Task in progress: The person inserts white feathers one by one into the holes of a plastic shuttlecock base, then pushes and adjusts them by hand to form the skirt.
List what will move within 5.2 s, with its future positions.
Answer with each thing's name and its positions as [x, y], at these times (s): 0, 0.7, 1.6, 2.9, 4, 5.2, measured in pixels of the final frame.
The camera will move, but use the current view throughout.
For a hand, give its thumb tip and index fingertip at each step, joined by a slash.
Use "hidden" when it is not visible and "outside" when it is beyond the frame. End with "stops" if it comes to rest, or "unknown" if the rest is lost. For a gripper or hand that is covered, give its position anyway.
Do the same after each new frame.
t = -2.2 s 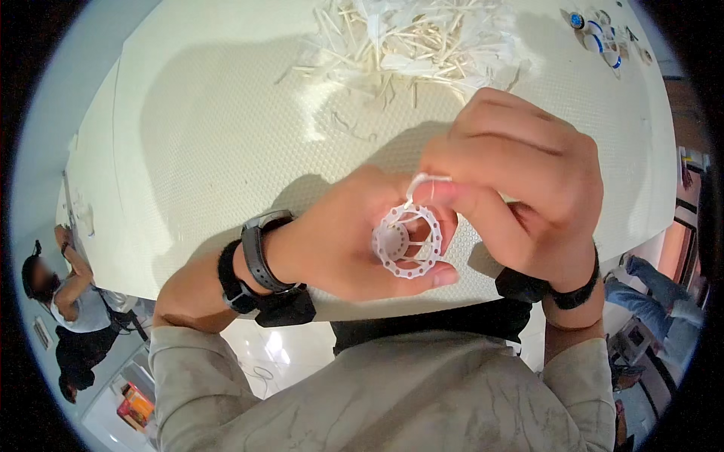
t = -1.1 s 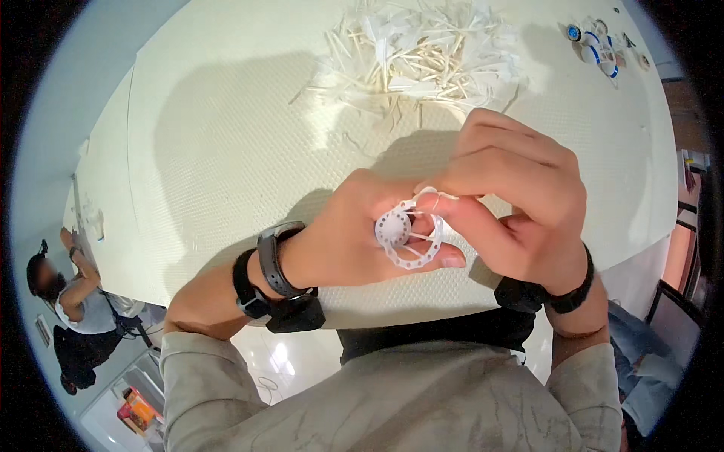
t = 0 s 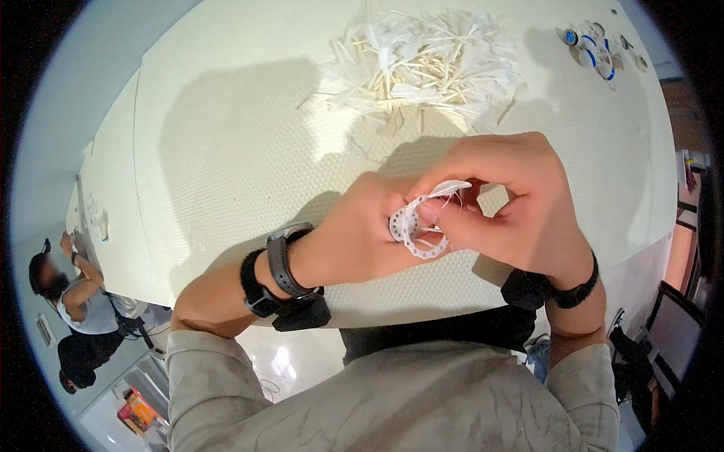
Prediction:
white plastic shuttlecock base: [416, 227] [430, 224] [431, 208] [435, 207] [332, 168] [411, 221]
white feather: [442, 189] [456, 189] [438, 173] [445, 170] [287, 147] [423, 172]
white feather: hidden hidden hidden outside [455, 133] [474, 159]
left hand: [454, 248]/[456, 214] [455, 248]/[465, 206] [466, 237]/[436, 229] [464, 238]/[438, 225] [382, 154]/[373, 144] [427, 253]/[436, 213]
right hand: [444, 209]/[431, 198] [444, 210]/[440, 200] [541, 18]/[534, 10] outside [433, 169]/[424, 84] [485, 148]/[484, 135]

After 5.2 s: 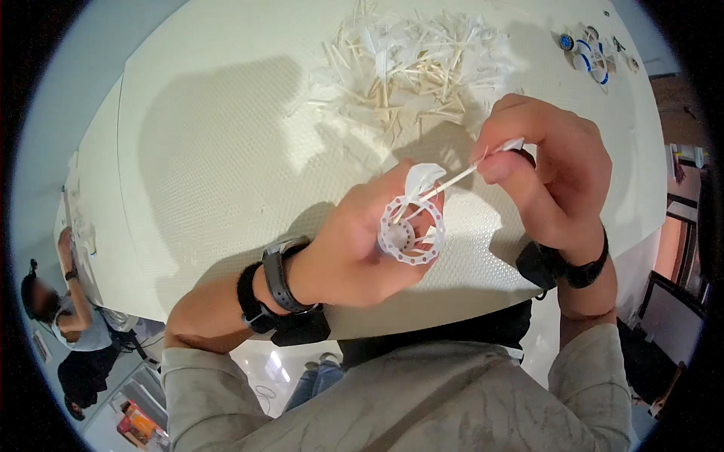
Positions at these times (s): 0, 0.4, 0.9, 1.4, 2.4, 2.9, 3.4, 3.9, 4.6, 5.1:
white plastic shuttlecock base: [408, 232] [410, 236] [406, 241] [409, 248] [414, 247] [414, 251] [414, 260] [409, 257] [401, 244] [402, 236]
white feather: [420, 182] [424, 188] [423, 191] [429, 201] [430, 200] [430, 205] [433, 219] [424, 221] [409, 203] [408, 196]
white feather: [473, 169] [475, 171] [478, 189] [470, 181] [452, 202] [447, 205] [446, 219] [435, 222] [424, 205] [425, 198]
left hand: [425, 263]/[434, 224] [428, 270]/[432, 238] [423, 277]/[431, 245] [424, 280]/[428, 259] [423, 274]/[429, 252] [427, 286]/[427, 262] [429, 291]/[428, 261] [422, 287]/[442, 238] [420, 271]/[424, 252] [420, 264]/[423, 249]
right hand: [484, 159]/[483, 145] [488, 164]/[485, 151] [498, 171]/[490, 168] [490, 175]/[483, 167] [483, 207]/[476, 184] [477, 200]/[476, 184] [482, 210]/[478, 202] [463, 219]/[464, 211] [524, 35]/[520, 10] [532, 37]/[530, 16]

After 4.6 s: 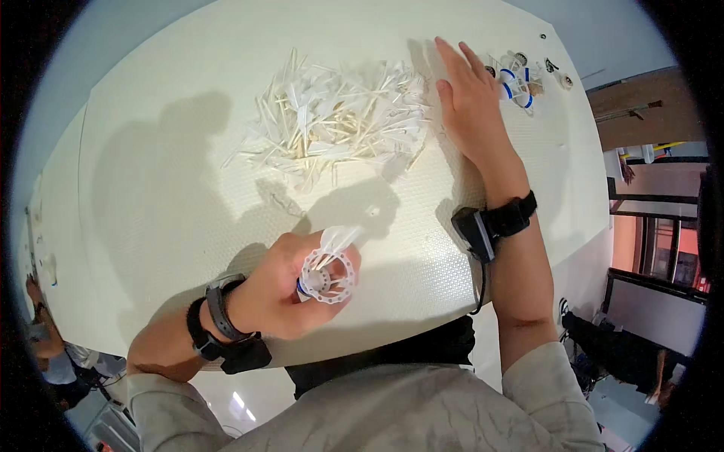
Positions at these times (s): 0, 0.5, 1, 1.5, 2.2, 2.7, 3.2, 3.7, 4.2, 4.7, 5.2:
white plastic shuttlecock base: [325, 277] [325, 269] [328, 256] [340, 256] [342, 258] [345, 262] [345, 260] [344, 259] [347, 262] [344, 269] [342, 269]
white feather: [329, 241] [329, 235] [308, 223] [324, 222] [332, 228] [335, 232] [337, 229] [335, 226] [340, 230] hidden hidden
white feather: [343, 242] [343, 236] [324, 217] [337, 215] [344, 219] [349, 222] [350, 218] [349, 214] [353, 219] hidden hidden
white feather: hidden hidden [405, 88] [391, 188] [380, 209] [374, 201] [372, 195] [364, 203] [366, 212] [360, 224] [352, 229]
left hand: [344, 299]/[345, 282] [344, 293]/[344, 279] [356, 280]/[350, 268] [366, 275]/[354, 263] [363, 281]/[357, 265] [365, 287]/[362, 266] [367, 285]/[371, 249] [366, 282]/[367, 253] [367, 284]/[366, 260] [364, 291]/[364, 266] [364, 290]/[363, 265]
right hand: [444, 74]/[442, 51] [455, 74]/[453, 55] [408, 91]/[402, 93] [381, 198]/[378, 184] [380, 211]/[362, 209] [375, 204]/[366, 200] [373, 199]/[366, 201] [373, 205]/[369, 200] [383, 212]/[385, 210] [382, 225]/[382, 221] [373, 221]/[373, 224]

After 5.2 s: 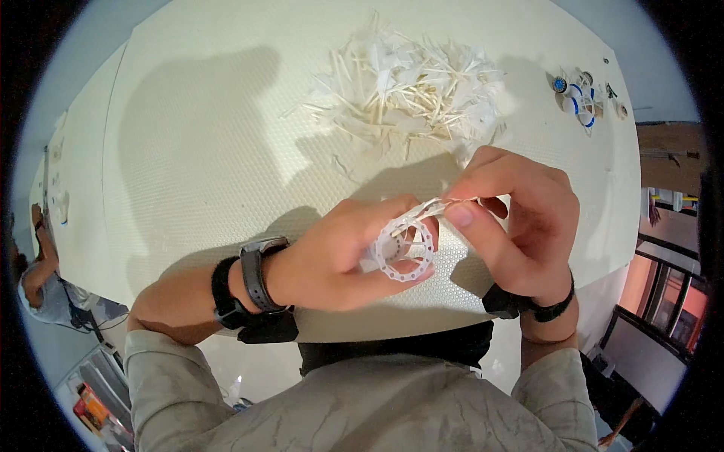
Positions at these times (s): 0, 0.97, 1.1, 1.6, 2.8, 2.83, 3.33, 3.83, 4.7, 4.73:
white plastic shuttlecock base: [402, 250] [395, 253] [396, 253] [391, 254] [388, 242] [388, 242] [386, 243] [354, 192] [367, 202] [366, 200]
white feather: hidden hidden hidden hidden [385, 203] [385, 204] [384, 205] [335, 149] hidden hidden
white feather: hidden hidden hidden hidden [403, 202] [403, 202] [402, 203] [353, 147] hidden hidden
white feather: [434, 209] [426, 215] [425, 215] [412, 217] [420, 203] [421, 203] [419, 206] [370, 149] hidden hidden
white feather: hidden hidden hidden hidden hidden hidden [474, 82] [502, 127] [419, 166] [420, 165]
left hand: [420, 275]/[425, 249] [426, 279]/[415, 253] [427, 277]/[420, 249] [419, 277]/[435, 232] [419, 272]/[400, 257] [420, 272]/[401, 257] [415, 276]/[404, 255] [397, 214]/[394, 216] [405, 215]/[403, 207] [403, 216]/[402, 206]
right hand: [457, 205]/[459, 208] [452, 213]/[452, 213] [449, 213]/[451, 215] [438, 216]/[442, 215] [488, 85]/[478, 61] [488, 86]/[478, 62] [492, 89]/[492, 75] [516, 105]/[514, 94] [435, 181]/[437, 149] [429, 183]/[431, 148]

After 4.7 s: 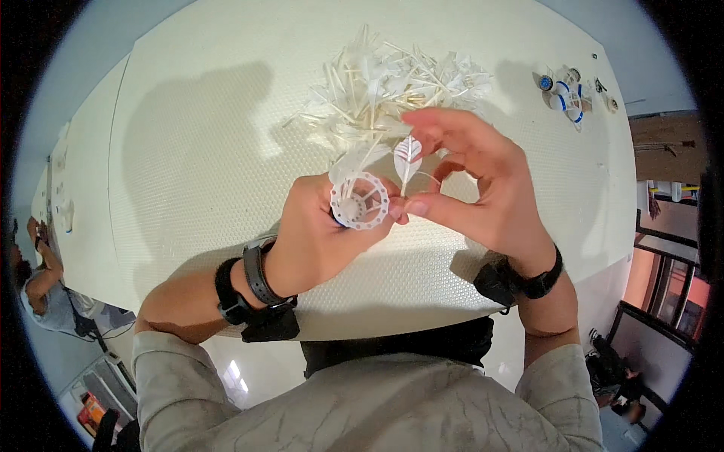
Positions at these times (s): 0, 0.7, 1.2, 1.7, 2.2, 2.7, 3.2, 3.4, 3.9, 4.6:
white plastic shuttlecock base: [359, 202] [366, 218] [374, 229] [379, 234] [384, 240] [385, 240] [384, 244] [385, 245] [382, 249] [384, 242]
white feather: [407, 167] [451, 169] [438, 180] [437, 194] [430, 196] [426, 196] [425, 201] [427, 200] [426, 207] [436, 202]
left hand: [394, 216]/[393, 207] [407, 235]/[396, 213] [411, 245]/[396, 228] [417, 255]/[405, 227] [410, 266]/[403, 235] [412, 270]/[403, 234] [412, 271]/[403, 235] [416, 268]/[399, 238] [412, 274]/[393, 241] [409, 268]/[398, 222]
right hand: [416, 183]/[415, 150] [453, 171]/[460, 156] [443, 189]/[453, 167] [442, 200]/[459, 187] [435, 197]/[441, 188] [428, 204]/[437, 180] [426, 216]/[439, 128] [427, 216]/[442, 126] [421, 222]/[428, 141] [430, 218]/[446, 139]

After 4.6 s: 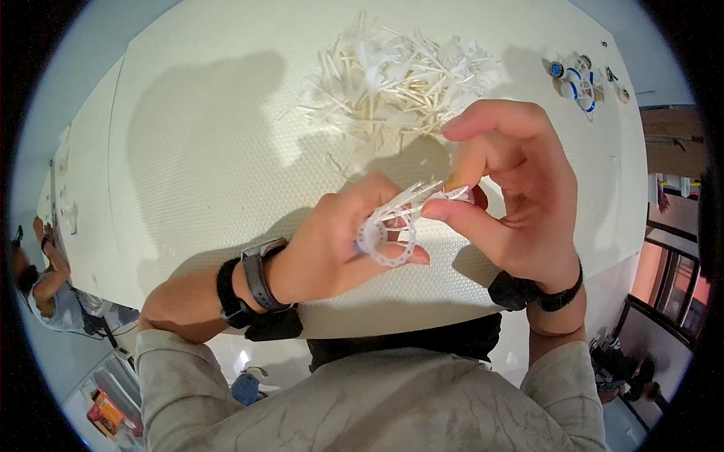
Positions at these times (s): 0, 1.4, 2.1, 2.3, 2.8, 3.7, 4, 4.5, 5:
white plastic shuttlecock base: [387, 238] [391, 234] [386, 248] [386, 248] [385, 242] [388, 239] [382, 233] [385, 233] [364, 216]
white feather: [440, 198] [431, 195] [427, 211] [426, 211] [422, 207] [421, 204] [416, 201] [418, 200] hidden
left hand: [413, 266]/[401, 217] [413, 249]/[394, 206] [409, 278]/[401, 215] [415, 273]/[398, 214] [412, 272]/[397, 211] [413, 283]/[403, 218] [412, 272]/[400, 219] [416, 275]/[399, 234] [406, 244]/[385, 219]
right hand: [434, 214]/[450, 130] [436, 206]/[440, 114] [430, 224]/[444, 135] [429, 226]/[436, 140] [422, 220]/[420, 135] [426, 218]/[416, 118] [441, 184]/[431, 110] [460, 89]/[460, 69] [481, 74]/[487, 70]

